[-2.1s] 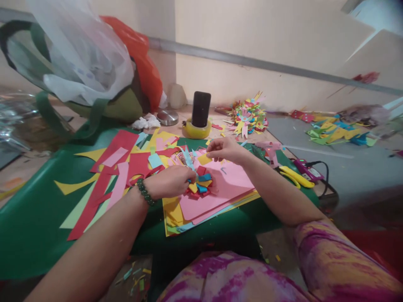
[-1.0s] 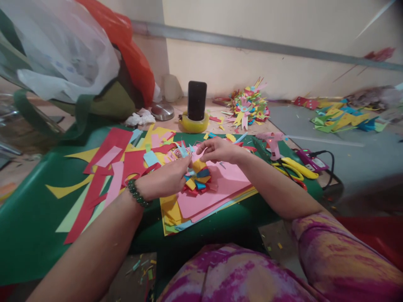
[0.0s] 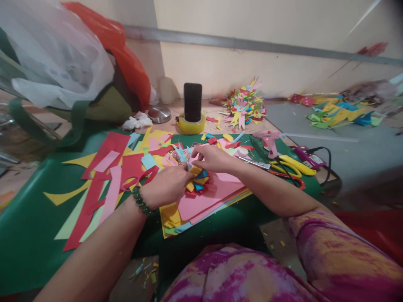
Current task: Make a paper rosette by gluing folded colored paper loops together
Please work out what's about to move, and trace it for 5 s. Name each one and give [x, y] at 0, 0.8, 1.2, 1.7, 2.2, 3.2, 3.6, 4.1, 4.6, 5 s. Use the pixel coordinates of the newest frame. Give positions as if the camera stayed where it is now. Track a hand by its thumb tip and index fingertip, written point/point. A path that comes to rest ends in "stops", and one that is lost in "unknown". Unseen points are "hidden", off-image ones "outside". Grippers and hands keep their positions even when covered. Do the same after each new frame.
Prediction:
multicolored paper rosette: [197, 179] [196, 179] [194, 180] [194, 181] [192, 181] [190, 181] [197, 173] [195, 148] [193, 152] [190, 150]
left hand: [184, 182]/[189, 184] [182, 179]/[192, 177] [179, 179]/[193, 179] [181, 179]/[193, 180] [180, 177]/[188, 180] [186, 166]/[194, 153] [185, 169]/[189, 163] [192, 154]/[187, 139] [193, 158]/[191, 154] [191, 155]/[192, 151]
right hand: [195, 163]/[192, 160] [196, 168]/[188, 149] [195, 176]/[187, 151] [195, 170]/[190, 152] [193, 172]/[187, 149] [197, 172]/[185, 160] [195, 154]/[190, 138] [202, 148]/[198, 127] [209, 131]/[209, 153] [225, 109]/[217, 122]

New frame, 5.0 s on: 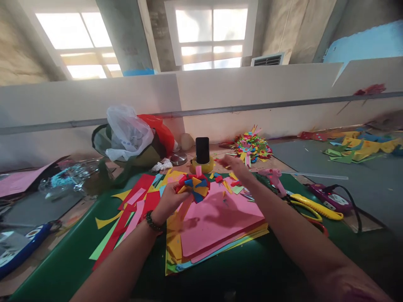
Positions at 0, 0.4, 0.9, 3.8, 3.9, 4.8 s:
multicolored paper rosette: [195, 186] [198, 190] [198, 181] hidden [128, 161] [126, 161]
long narrow red paper strip: hidden hidden hidden [161, 220] [157, 225] [172, 177]
right hand: [220, 156]/[219, 164] [221, 160]/[220, 159] [199, 187]/[200, 172] [196, 201]/[188, 201] [180, 217]/[159, 223] [181, 151]/[182, 151]

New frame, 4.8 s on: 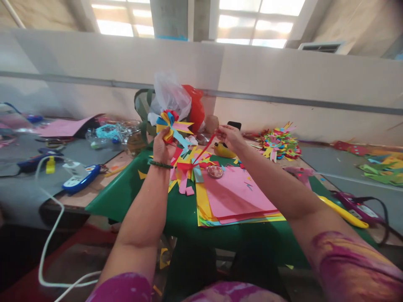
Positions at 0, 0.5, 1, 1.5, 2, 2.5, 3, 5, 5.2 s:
multicolored paper rosette: [170, 125] [191, 133] [238, 169] [241, 171] [239, 168] [240, 170] [237, 166] [237, 171] [239, 168]
long narrow red paper strip: [203, 152] [208, 150] [215, 147] stops
left hand: [172, 125]/[167, 128] [193, 134]/[188, 133] [241, 173]/[233, 162] [241, 177]/[235, 165] [239, 172]/[234, 170] [238, 171]/[234, 171] [235, 167]/[230, 170] unknown
right hand: [216, 129]/[217, 129] [219, 152]/[219, 153] [237, 177]/[235, 164] [240, 173]/[241, 163] [236, 176]/[239, 163] [236, 177]/[237, 164] [235, 181]/[231, 181] [233, 179]/[235, 183] [237, 178]/[236, 179]

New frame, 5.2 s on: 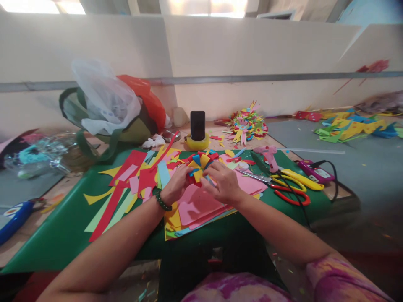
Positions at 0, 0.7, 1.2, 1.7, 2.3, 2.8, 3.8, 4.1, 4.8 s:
multicolored paper rosette: [200, 167] [203, 173] [203, 171] [202, 170] [198, 177] stops
left hand: [196, 168]/[194, 167] [198, 174]/[201, 161] [204, 177]/[204, 166] [204, 177]/[202, 165] [198, 181]/[193, 162] [176, 153]/[170, 157] [163, 146]/[158, 150] [161, 146]/[158, 149] [153, 142]/[156, 155]
right hand: [201, 177]/[202, 177] [204, 173]/[209, 151] [203, 175]/[204, 156] [202, 179]/[200, 166] [219, 156]/[221, 149] [229, 145]/[230, 155] [225, 149]/[229, 156] [232, 145]/[233, 150] [226, 148]/[228, 151]

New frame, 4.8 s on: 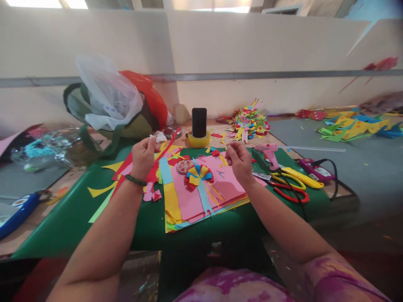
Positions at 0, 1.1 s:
left hand: [155, 138]/[157, 151] [172, 153]/[176, 151]
right hand: [226, 145]/[228, 148] [243, 149]/[240, 152]

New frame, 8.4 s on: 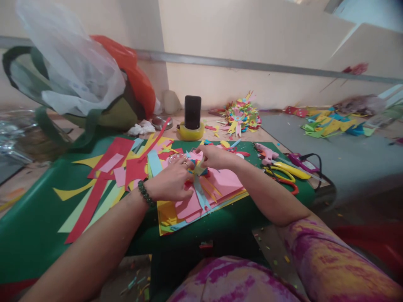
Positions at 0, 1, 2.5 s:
right hand: [204, 164]/[195, 153] [204, 165]/[193, 152] [238, 146]/[228, 139]

